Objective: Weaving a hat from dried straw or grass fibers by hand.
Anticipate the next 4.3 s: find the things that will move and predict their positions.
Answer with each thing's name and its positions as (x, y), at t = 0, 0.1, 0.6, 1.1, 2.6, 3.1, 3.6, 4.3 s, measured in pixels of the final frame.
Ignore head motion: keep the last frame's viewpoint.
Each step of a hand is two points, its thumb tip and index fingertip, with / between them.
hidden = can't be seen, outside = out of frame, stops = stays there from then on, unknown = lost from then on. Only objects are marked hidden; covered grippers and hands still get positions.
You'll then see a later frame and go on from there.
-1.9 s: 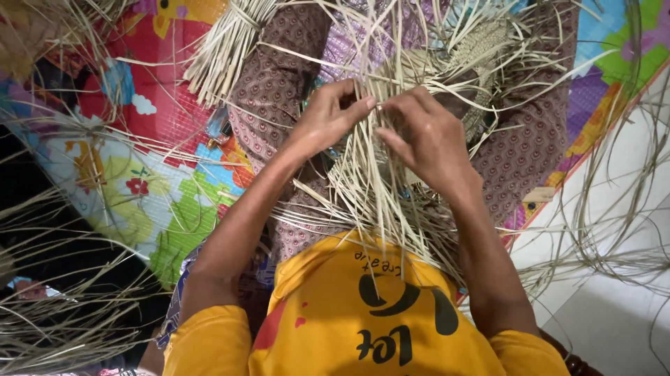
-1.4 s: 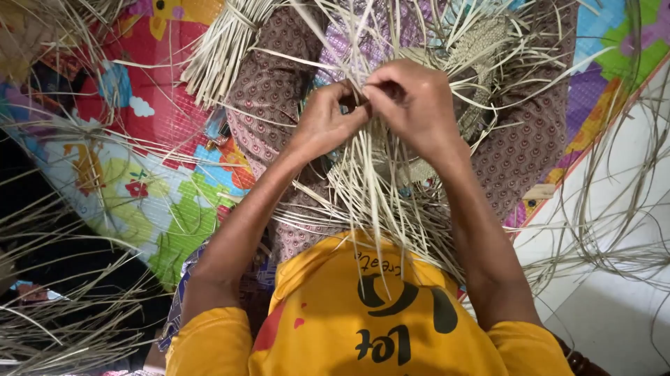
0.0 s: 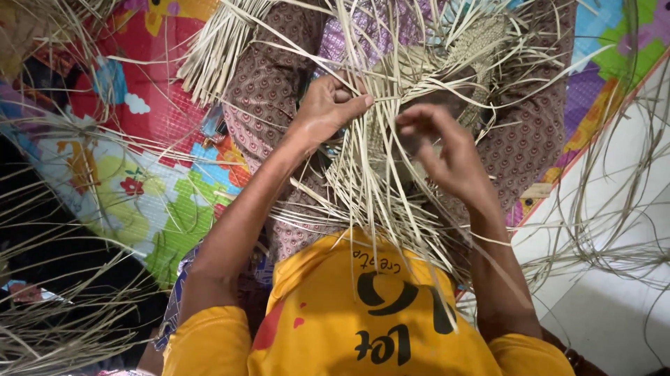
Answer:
left hand: (367, 99)/(361, 93) (366, 100)/(362, 94) (367, 101)/(363, 96) (372, 105)/(361, 102) (375, 99)/(367, 101) (376, 106)/(368, 103) (376, 108)/(363, 114) (378, 100)/(374, 99)
right hand: (418, 141)/(404, 112) (419, 126)/(405, 105) (402, 126)/(412, 97) (378, 96)/(386, 95) (377, 118)/(381, 115) (388, 124)/(388, 93) (382, 79)/(380, 73) (385, 106)/(383, 105)

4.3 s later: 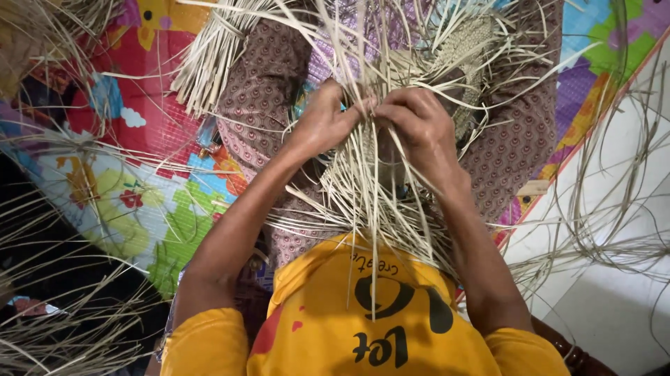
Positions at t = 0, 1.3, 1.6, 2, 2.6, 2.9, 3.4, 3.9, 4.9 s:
left hand: (372, 105)/(370, 104) (368, 108)/(371, 107) (374, 112)/(371, 94) (384, 105)/(376, 99) (377, 107)/(375, 99) (377, 105)/(377, 98) (380, 101)/(373, 98) (385, 97)/(371, 54) (383, 102)/(366, 83)
right hand: (380, 111)/(377, 110) (393, 72)/(391, 77) (404, 90)/(399, 95) (398, 103)/(391, 95) (391, 92)/(383, 86) (391, 80)/(389, 81) (383, 133)/(375, 115) (423, 118)/(424, 106) (399, 82)/(400, 78)

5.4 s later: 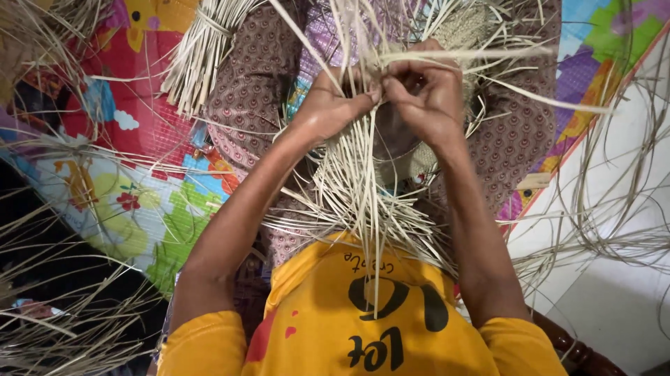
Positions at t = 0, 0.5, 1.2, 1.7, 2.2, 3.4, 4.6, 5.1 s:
right hand: (393, 82)/(389, 75) (397, 171)/(394, 170) (423, 74)/(426, 78) (411, 85)/(405, 83) (437, 78)/(433, 93) (392, 106)/(397, 112) (422, 77)/(418, 70) (386, 98)/(387, 93)

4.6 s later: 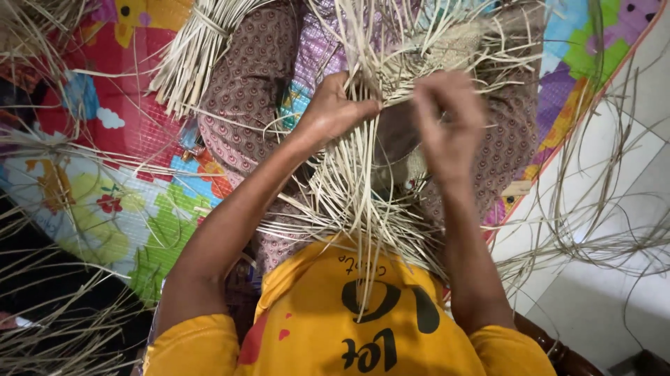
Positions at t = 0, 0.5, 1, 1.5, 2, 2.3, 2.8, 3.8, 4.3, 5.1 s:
left hand: (375, 108)/(372, 91) (374, 106)/(363, 86) (383, 102)/(358, 88) (387, 100)/(353, 78) (388, 101)/(363, 87) (390, 102)/(340, 72) (396, 104)/(359, 77) (382, 100)/(363, 90) (358, 123)/(337, 89) (363, 105)/(342, 98)
right hand: (421, 88)/(418, 81) (384, 105)/(384, 101) (356, 188)/(356, 191) (389, 121)/(386, 116) (365, 154)/(363, 155) (305, 177)/(298, 170) (389, 113)/(385, 107) (318, 149)/(304, 149) (313, 151)/(300, 142) (382, 125)/(376, 105)

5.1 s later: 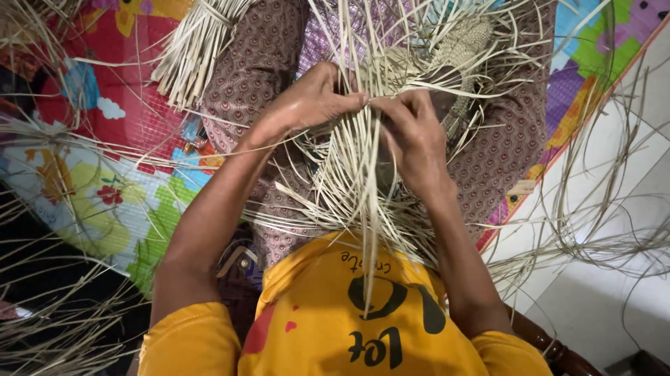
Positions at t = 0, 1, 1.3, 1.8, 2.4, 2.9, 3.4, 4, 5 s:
left hand: (364, 100)/(343, 94) (367, 107)/(345, 96) (366, 108)/(345, 97) (374, 109)/(356, 99) (365, 98)/(365, 99) (369, 101)/(353, 104) (363, 99)/(347, 97) (360, 98)/(345, 104) (361, 106)/(356, 113)
right hand: (382, 120)/(377, 101) (435, 103)/(429, 96) (384, 114)/(378, 96) (374, 105)/(379, 90) (379, 103)/(376, 85) (371, 105)/(376, 103) (375, 95)/(375, 94) (388, 101)/(386, 101) (375, 112)/(373, 97)

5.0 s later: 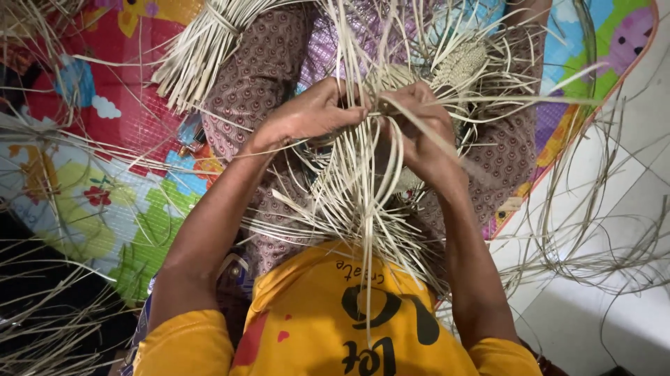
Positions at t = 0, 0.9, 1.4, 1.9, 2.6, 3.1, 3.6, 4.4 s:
left hand: (365, 114)/(359, 121) (372, 115)/(362, 105) (370, 114)/(356, 107) (371, 116)/(351, 121) (362, 115)/(357, 124) (370, 113)/(369, 113) (376, 113)/(352, 115) (374, 117)/(377, 107)
right hand: (379, 121)/(378, 107) (380, 116)/(386, 108) (385, 124)/(387, 113) (383, 125)/(380, 125) (388, 111)/(393, 119) (387, 94)/(392, 91) (392, 112)/(394, 108) (386, 114)/(386, 109)

